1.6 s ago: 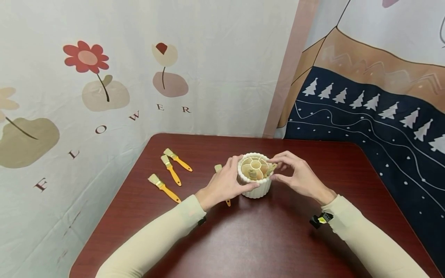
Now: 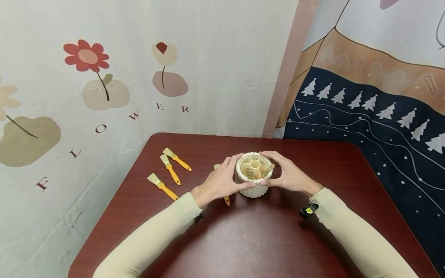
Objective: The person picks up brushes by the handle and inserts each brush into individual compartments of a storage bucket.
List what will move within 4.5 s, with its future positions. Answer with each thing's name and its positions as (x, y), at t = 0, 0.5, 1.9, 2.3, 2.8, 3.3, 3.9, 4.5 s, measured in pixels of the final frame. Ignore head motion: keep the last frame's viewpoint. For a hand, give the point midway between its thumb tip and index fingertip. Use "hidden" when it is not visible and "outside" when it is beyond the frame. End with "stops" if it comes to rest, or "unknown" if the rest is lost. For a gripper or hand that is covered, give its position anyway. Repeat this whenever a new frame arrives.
yellow-handled paintbrush: (222, 185) (222, 185) (222, 181) (220, 183) (217, 182) (217, 182) (219, 177) (219, 171)
left hand: (242, 169) (231, 172) (213, 180) (210, 182) (204, 182) (206, 180) (210, 177) (210, 171)

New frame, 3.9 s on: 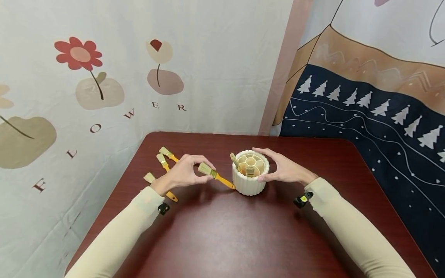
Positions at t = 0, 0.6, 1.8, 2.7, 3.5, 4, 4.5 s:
yellow-handled paintbrush: (216, 176) (216, 170) (213, 165) (219, 167) (223, 168) (228, 166) (235, 167)
left hand: (207, 176) (207, 170) (203, 164) (209, 166) (214, 167) (219, 166) (227, 167)

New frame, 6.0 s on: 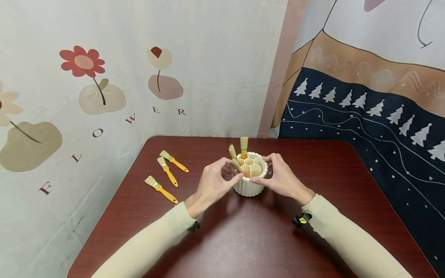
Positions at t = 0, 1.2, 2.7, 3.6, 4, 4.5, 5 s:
yellow-handled paintbrush: (238, 168) (235, 158) stops
yellow-handled paintbrush: (161, 189) (161, 189) (162, 189) (163, 188) (167, 185) (173, 176) (179, 166)
left hand: (233, 171) (204, 163) (153, 186) (152, 190) (154, 188) (161, 180) (167, 170)

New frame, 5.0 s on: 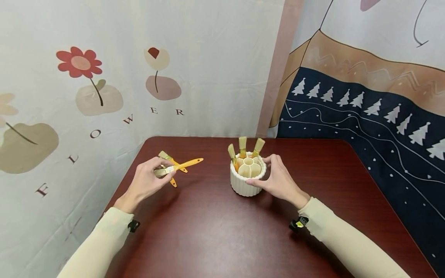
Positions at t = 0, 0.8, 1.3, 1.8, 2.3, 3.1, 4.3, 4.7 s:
yellow-handled paintbrush: (178, 167) (184, 165) (189, 165) (195, 165) (200, 166) (208, 163) (225, 165) (231, 163)
left hand: (166, 170) (174, 166) (179, 166) (186, 166) (192, 166) (199, 164) (218, 164) (224, 162)
right hand: (249, 173) (252, 165) (253, 164) (252, 165) (252, 166) stops

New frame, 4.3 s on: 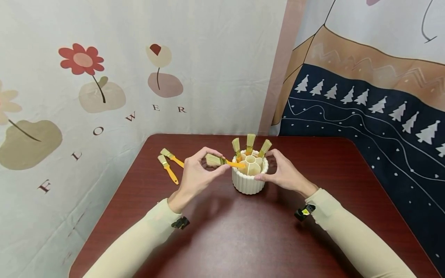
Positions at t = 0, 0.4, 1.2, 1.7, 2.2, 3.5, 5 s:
yellow-handled paintbrush: (227, 163) (233, 161) stops
left hand: (220, 162) (226, 160) (231, 164) (233, 165) (232, 165) (214, 166) (167, 169)

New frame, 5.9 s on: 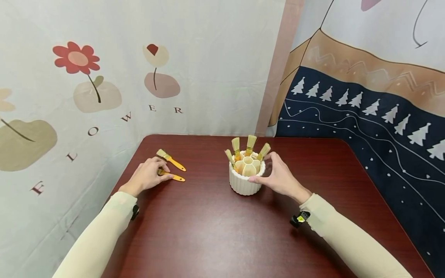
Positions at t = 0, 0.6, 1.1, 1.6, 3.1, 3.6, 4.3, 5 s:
yellow-handled paintbrush: (170, 175) (168, 175) (168, 173) (173, 166) (185, 162) (187, 160) (193, 159) (200, 159)
left hand: (164, 176) (158, 175) (156, 174) (160, 170) (176, 164) (179, 161) (186, 160) (194, 159)

